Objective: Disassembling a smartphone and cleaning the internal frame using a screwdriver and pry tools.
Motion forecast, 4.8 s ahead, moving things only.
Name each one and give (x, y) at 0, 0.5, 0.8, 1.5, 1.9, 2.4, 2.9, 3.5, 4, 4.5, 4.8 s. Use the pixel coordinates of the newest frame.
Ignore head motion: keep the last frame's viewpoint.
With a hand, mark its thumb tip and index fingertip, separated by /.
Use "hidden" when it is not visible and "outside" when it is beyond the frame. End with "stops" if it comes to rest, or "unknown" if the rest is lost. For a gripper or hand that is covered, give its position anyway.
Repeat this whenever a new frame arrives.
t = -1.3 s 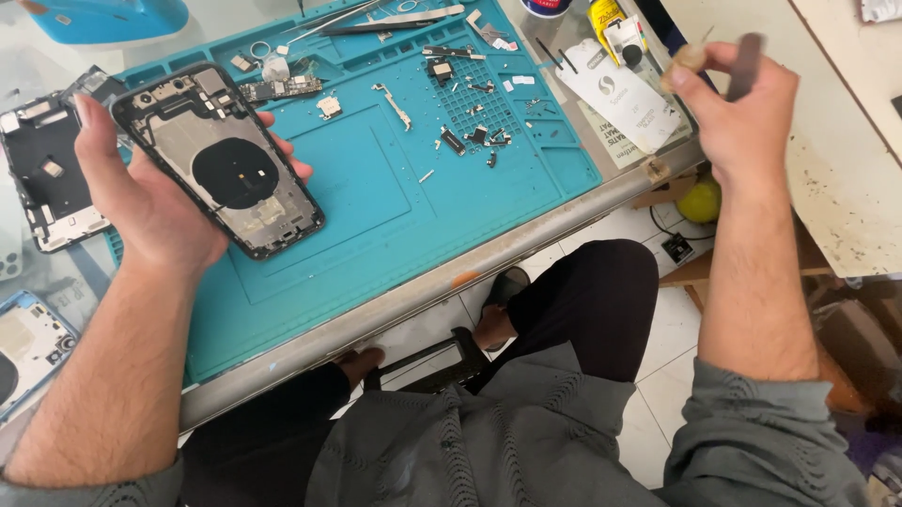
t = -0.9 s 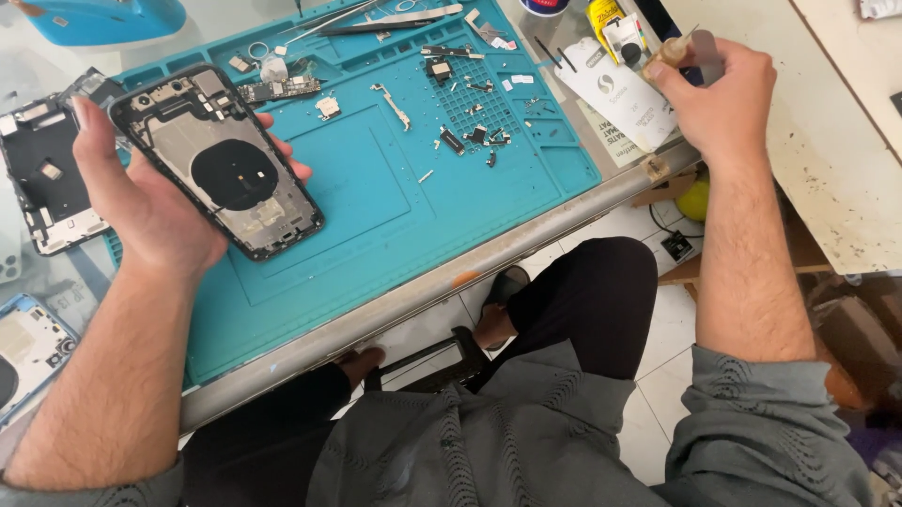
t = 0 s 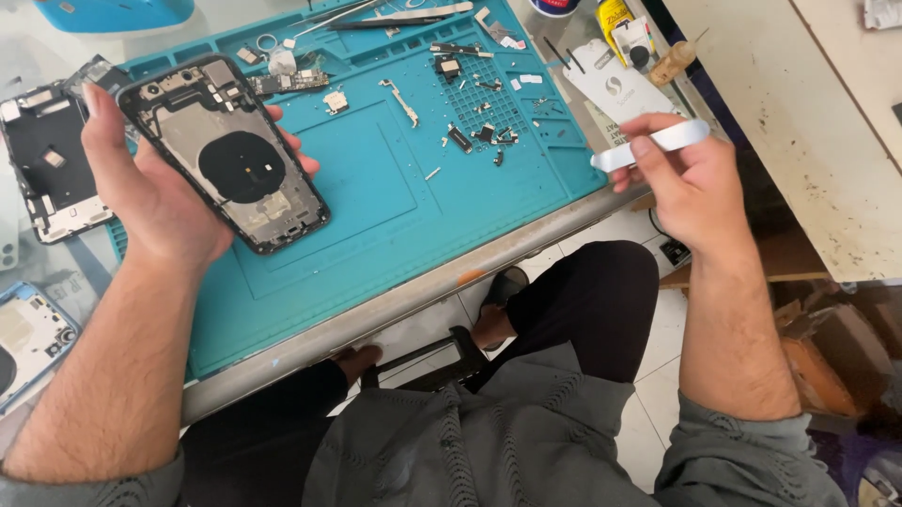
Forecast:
black phone housing frame: (225, 155) (226, 154) (225, 155) (257, 160) (248, 168) stops
flat metal pry tool: (650, 145) (644, 147) (641, 146) (495, 108) (336, 99) (340, 107) (335, 107) (343, 112) (348, 115) stops
left hand: (97, 96)/(249, 87) (98, 95)/(248, 85) (101, 95)/(246, 86) (135, 88)/(281, 89) (138, 89)/(286, 107) (134, 89)/(286, 105) (138, 92)/(283, 110) (140, 91)/(289, 104) (149, 94)/(291, 104) (160, 99)/(298, 112) (154, 101)/(298, 114)
right hand: (636, 140)/(622, 132) (630, 147)/(623, 149) (621, 147)/(615, 148) (479, 117)/(473, 99) (309, 106)/(308, 104) (313, 116)/(311, 112) (310, 120)/(308, 111) (312, 130)/(311, 121) stops

